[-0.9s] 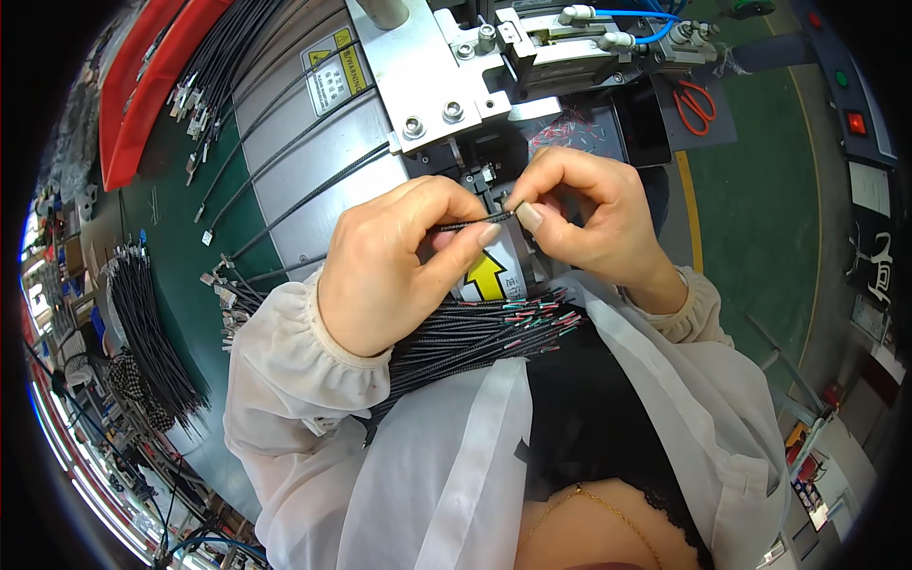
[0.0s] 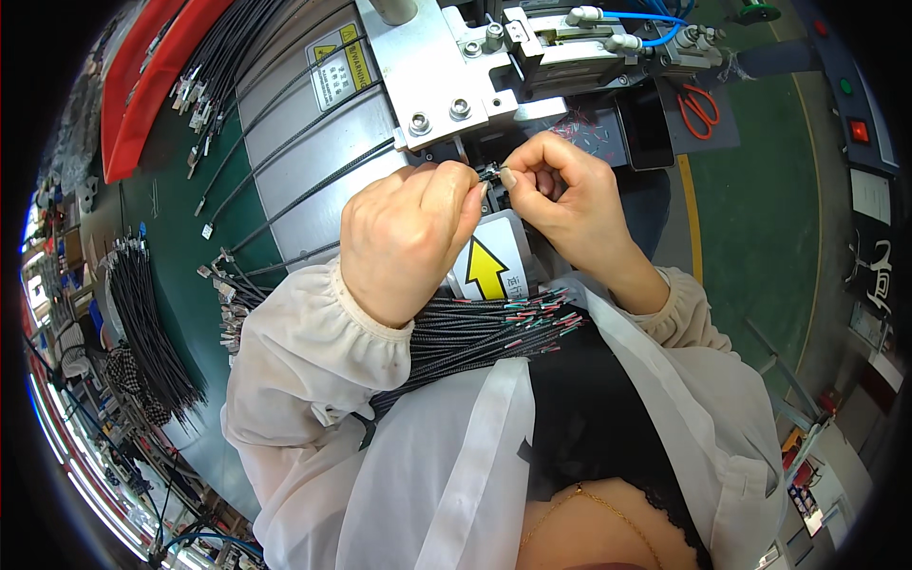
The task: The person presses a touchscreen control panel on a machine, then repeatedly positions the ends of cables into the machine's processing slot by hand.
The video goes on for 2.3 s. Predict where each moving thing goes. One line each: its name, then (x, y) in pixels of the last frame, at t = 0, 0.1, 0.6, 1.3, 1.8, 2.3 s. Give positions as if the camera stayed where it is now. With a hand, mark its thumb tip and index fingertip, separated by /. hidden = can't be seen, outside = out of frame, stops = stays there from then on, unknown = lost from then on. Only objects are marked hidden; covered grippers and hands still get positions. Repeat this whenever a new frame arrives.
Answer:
black braided cable: (328, 248) (325, 251) (329, 248) (332, 251) (311, 252) (355, 164)
left hand: (478, 192)/(465, 194) (475, 193)/(461, 195) (476, 189)/(469, 188) (477, 185)/(464, 186) (449, 198)/(455, 184) (383, 223)/(389, 199)
right hand: (509, 181)/(514, 177) (507, 179)/(513, 177) (509, 175)/(509, 170) (507, 171)/(507, 163) (507, 171)/(507, 174) (519, 157)/(523, 162)

